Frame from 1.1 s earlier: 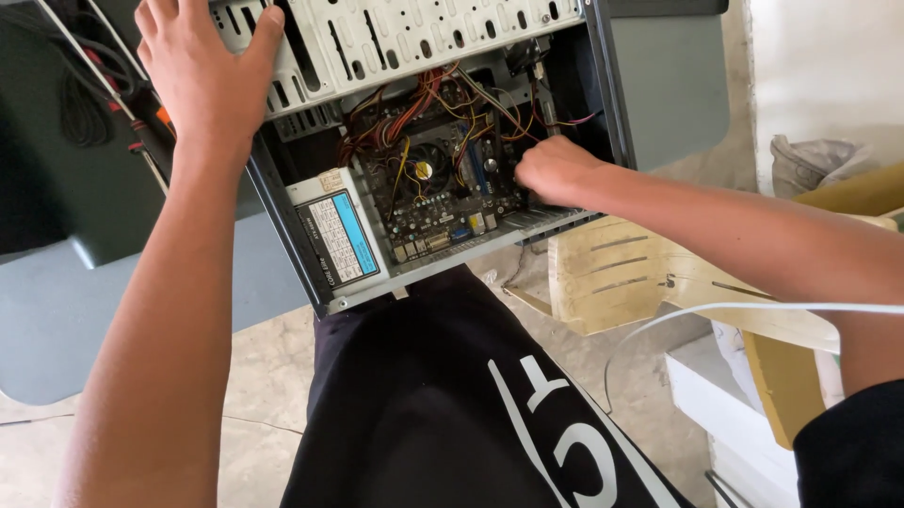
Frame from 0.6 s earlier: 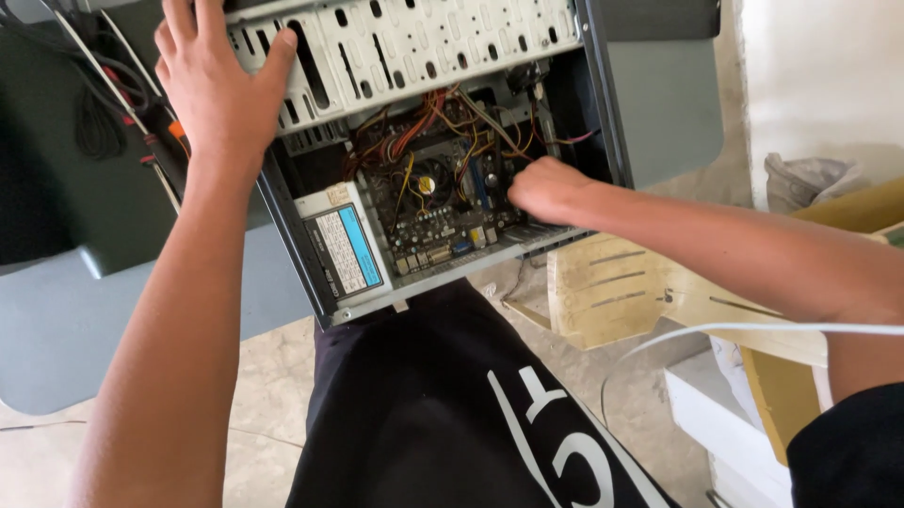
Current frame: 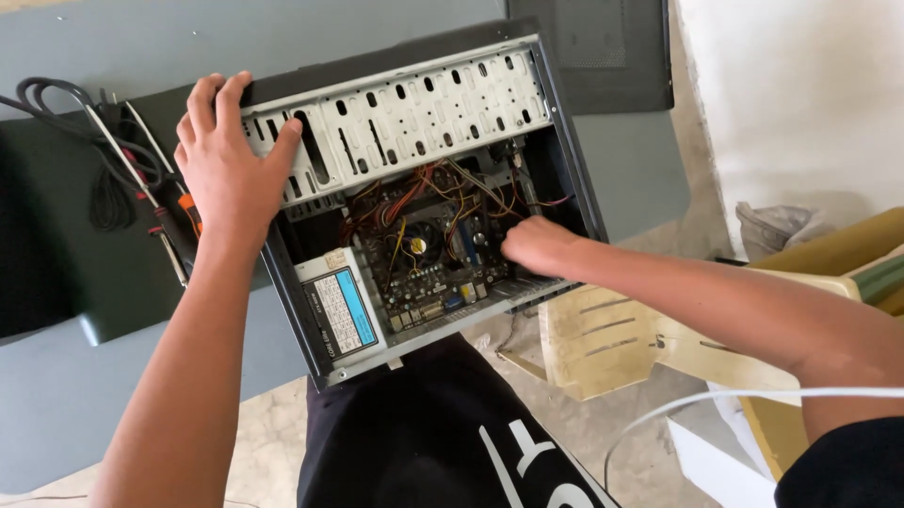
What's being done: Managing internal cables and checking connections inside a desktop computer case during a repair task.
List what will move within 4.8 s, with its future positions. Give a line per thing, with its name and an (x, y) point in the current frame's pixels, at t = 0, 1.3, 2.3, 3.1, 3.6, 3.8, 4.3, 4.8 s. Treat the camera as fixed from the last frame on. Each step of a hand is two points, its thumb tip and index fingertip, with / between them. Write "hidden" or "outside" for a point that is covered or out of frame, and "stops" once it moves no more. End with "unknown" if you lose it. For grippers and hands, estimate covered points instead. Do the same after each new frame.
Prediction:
thin multicolored internal wire bundle: (494, 198) (497, 195) (514, 178) (517, 176) (515, 176) (514, 175) (517, 174) (506, 191)
right hand: (522, 251)/(532, 264) (520, 258)/(536, 267) (519, 239)/(531, 242) (538, 229)/(530, 247) (538, 233)/(531, 252) (539, 231)/(533, 251) (535, 234)/(524, 239) (527, 265)/(540, 262)

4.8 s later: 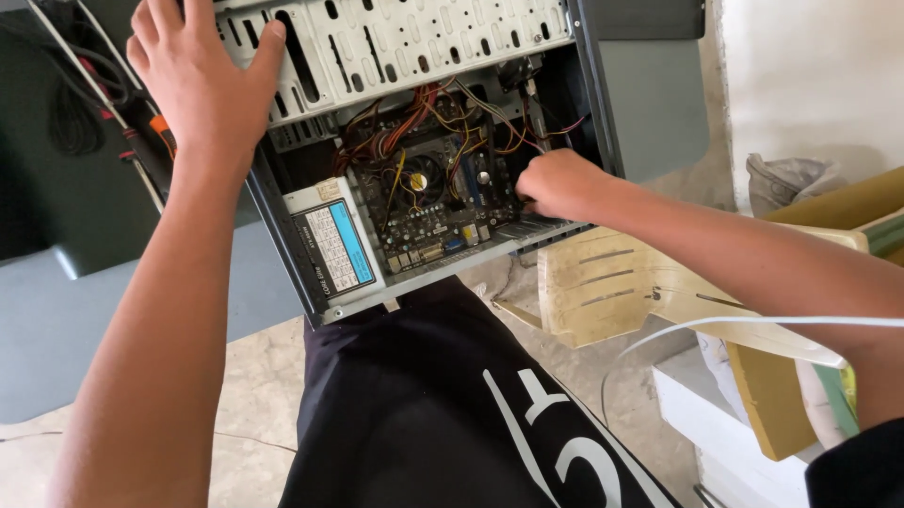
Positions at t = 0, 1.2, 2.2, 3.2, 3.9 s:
thin multicolored internal wire bundle: (514, 127) (506, 118) (508, 111) (491, 127) (492, 128)
left hand: (273, 22)/outside (493, 151)/(490, 144) (468, 146)/(465, 132) (307, 3)/outside (309, 0)/outside
right hand: (533, 209)/(547, 206) (524, 155)/(512, 156) (520, 189)/(520, 177) (530, 207)/(526, 201) (531, 211)/(520, 198)

